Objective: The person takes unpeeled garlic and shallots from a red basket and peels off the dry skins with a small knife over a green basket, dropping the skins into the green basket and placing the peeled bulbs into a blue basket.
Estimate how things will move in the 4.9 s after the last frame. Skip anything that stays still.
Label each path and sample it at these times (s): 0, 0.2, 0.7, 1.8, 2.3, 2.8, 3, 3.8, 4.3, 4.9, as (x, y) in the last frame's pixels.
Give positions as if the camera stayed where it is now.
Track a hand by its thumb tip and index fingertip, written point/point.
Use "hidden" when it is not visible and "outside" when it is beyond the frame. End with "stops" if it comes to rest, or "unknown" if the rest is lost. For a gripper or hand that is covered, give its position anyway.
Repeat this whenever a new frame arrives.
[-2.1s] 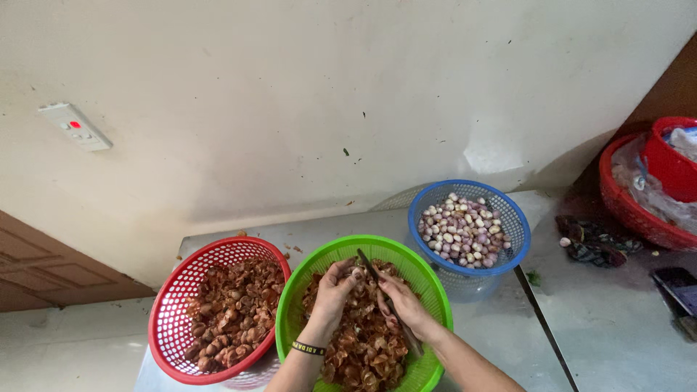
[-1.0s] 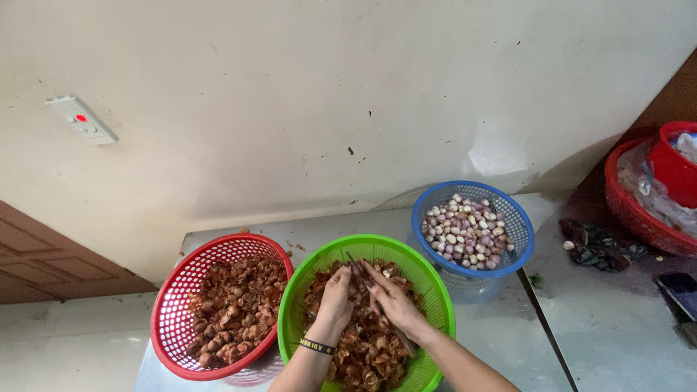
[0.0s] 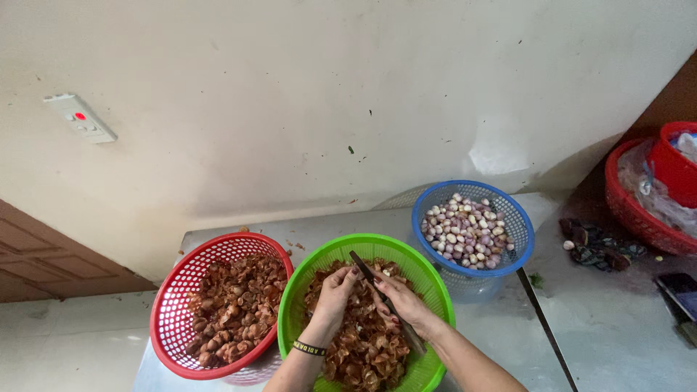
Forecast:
small dark-bladed knife: (386, 301) (387, 299) (392, 298) (388, 300) (382, 302) (386, 301) (391, 301) (391, 295) (399, 285) (386, 299)
left hand: (356, 267)/(364, 267) (356, 268)/(364, 269) (353, 273)/(358, 262) (354, 272)/(359, 264) (357, 275)/(360, 260) (353, 280)/(352, 265) (351, 282)/(352, 267) (351, 269)/(358, 267) (361, 275)/(365, 279) (352, 277)/(355, 267)
right hand: (379, 282)/(368, 269) (380, 280)/(366, 271) (384, 277)/(378, 286) (379, 280)/(376, 299) (376, 284)/(367, 269) (380, 283)/(368, 272) (381, 285)/(371, 270) (382, 281)/(373, 267) (380, 274)/(380, 269) (379, 288)/(371, 267)

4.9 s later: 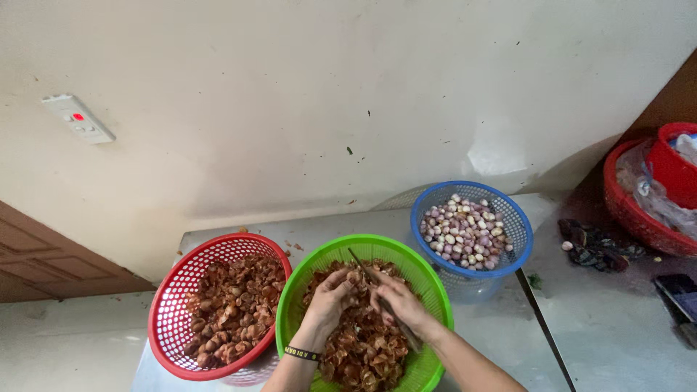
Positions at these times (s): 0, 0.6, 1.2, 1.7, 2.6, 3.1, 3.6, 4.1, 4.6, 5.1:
left hand: (351, 278)/(354, 268) (352, 281)/(351, 274) (347, 276)/(346, 262) (354, 277)/(354, 261) (353, 274)/(354, 262) (351, 277)/(355, 264) (355, 281)/(354, 267) (354, 282)/(352, 263) (358, 287)/(346, 255) (358, 285)/(346, 253)
right hand: (378, 289)/(370, 269) (365, 301)/(362, 275) (370, 291)/(363, 269) (375, 286)/(373, 265) (383, 288)/(373, 271) (380, 292)/(369, 268) (380, 290)/(365, 269) (387, 291)/(370, 274) (385, 289)/(365, 272) (388, 285)/(370, 284)

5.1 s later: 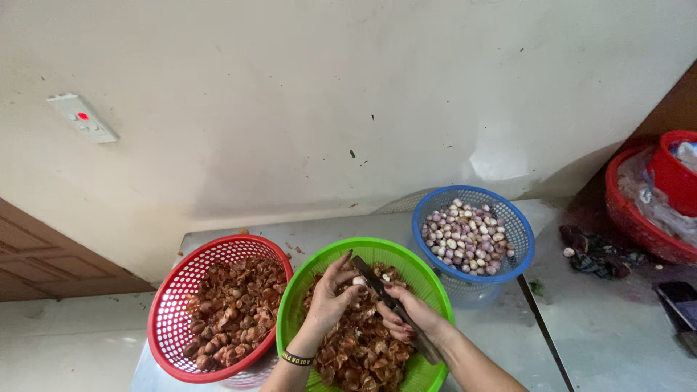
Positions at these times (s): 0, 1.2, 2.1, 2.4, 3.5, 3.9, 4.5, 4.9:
left hand: (358, 288)/(347, 256) (353, 273)/(346, 250) (350, 273)/(350, 253) (352, 272)/(345, 249) (342, 272)/(349, 264) (349, 274)/(357, 269) (351, 273)/(357, 264) (355, 277)/(364, 268)
right hand: (389, 289)/(371, 287) (383, 291)/(369, 277) (379, 285)/(370, 263) (379, 289)/(366, 270) (383, 286)/(376, 267) (379, 284)/(366, 285) (382, 288)/(366, 273) (384, 282)/(378, 305)

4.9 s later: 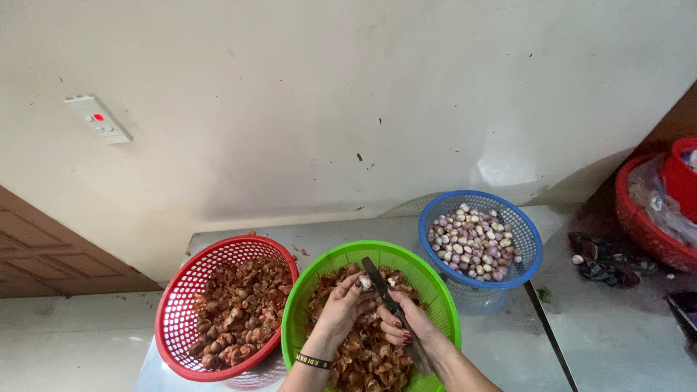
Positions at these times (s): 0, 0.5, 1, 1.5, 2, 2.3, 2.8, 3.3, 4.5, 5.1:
small dark-bladed knife: (396, 313) (396, 313) (395, 309) (388, 313) (402, 312) (381, 310) (404, 314) (454, 281) (367, 315) (374, 297)
small pale shallot: (365, 282) (365, 283) (356, 277) (357, 282) (352, 278) (347, 282) (357, 290) hidden hidden hidden
left hand: (360, 281)/(369, 272) (361, 282)/(369, 272) (352, 274)/(362, 262) (352, 278)/(366, 269) (343, 277)/(354, 265) (347, 274)/(362, 271) (351, 287)/(354, 269) (309, 278)/(316, 269) (335, 290)/(338, 273) (349, 279)/(350, 267)
right hand: (390, 287)/(383, 309) (392, 289)/(383, 306) (391, 292)/(378, 275) (382, 296)/(369, 280) (394, 288)/(388, 271) (372, 306)/(364, 274) (389, 294)/(382, 272) (430, 265)/(436, 258) (354, 320)/(352, 282) (358, 288)/(356, 262)

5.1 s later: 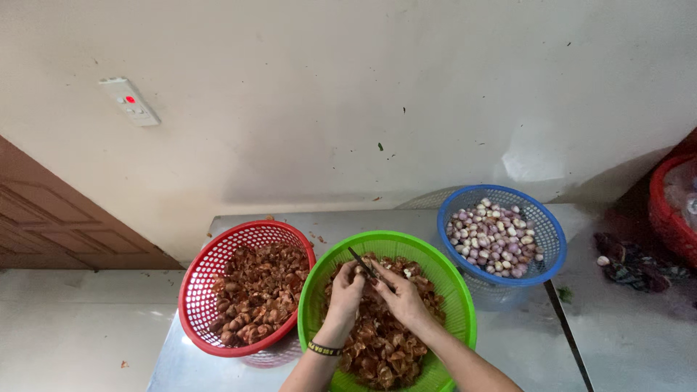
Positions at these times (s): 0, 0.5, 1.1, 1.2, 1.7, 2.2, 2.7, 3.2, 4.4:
small dark-bladed knife: (389, 286) (402, 291) (395, 292) (394, 291) (402, 298) (397, 293) (408, 296) (402, 302) (414, 312)
small brown-skinned garlic clove: (360, 272) (345, 272) (364, 273) (364, 274) (377, 274) (370, 269) (381, 271) (386, 270) (381, 278)
left hand: (363, 268)/(365, 256) (354, 272)/(358, 264) (370, 269)/(370, 255) (369, 270)/(370, 257) (369, 267)/(385, 275) (378, 266)/(377, 264) (384, 273)/(385, 273) (384, 272)/(384, 264) (380, 279)/(383, 275)
right hand: (373, 277)/(372, 252) (396, 273)/(389, 257) (382, 294)/(381, 264) (381, 294)/(378, 266) (392, 280)/(390, 263) (388, 284)/(389, 257) (404, 279)/(396, 273) (400, 284)/(390, 276) (409, 294)/(393, 279)

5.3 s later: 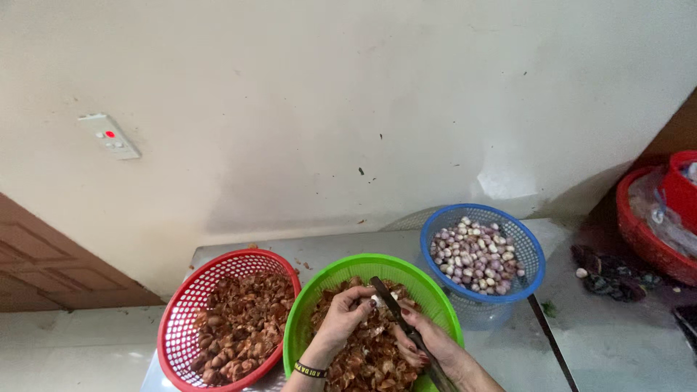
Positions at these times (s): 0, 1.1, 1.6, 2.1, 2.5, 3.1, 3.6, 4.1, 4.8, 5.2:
small dark-bladed knife: (412, 332) (414, 325) (404, 336) (420, 327) (401, 329) (466, 274) (404, 336) (401, 331) (417, 327) (399, 330)
small brown-skinned garlic clove: (375, 301) (262, 207) (366, 296) (375, 299) (380, 320) hidden hidden hidden hidden hidden
small whitish garlic clove: hidden hidden hidden hidden hidden (376, 315) (368, 299) (363, 304) (361, 296) (366, 302)
left hand: (373, 302)/(376, 291) (254, 212)/(260, 207) (363, 304)/(366, 295) (370, 304)/(376, 292) (384, 317)/(387, 310) (380, 305)/(389, 302) (367, 299)/(372, 289) (370, 304)/(368, 293) (361, 299)/(364, 284) (364, 302)/(367, 290)
right hand: (408, 313)/(389, 300) (411, 310)/(405, 325) (390, 322)/(378, 294) (415, 310)/(405, 292) (390, 328)/(388, 310) (452, 263)/(469, 237) (393, 326)/(385, 297) (385, 327)/(382, 298) (403, 306)/(398, 286) (389, 312)/(376, 297)

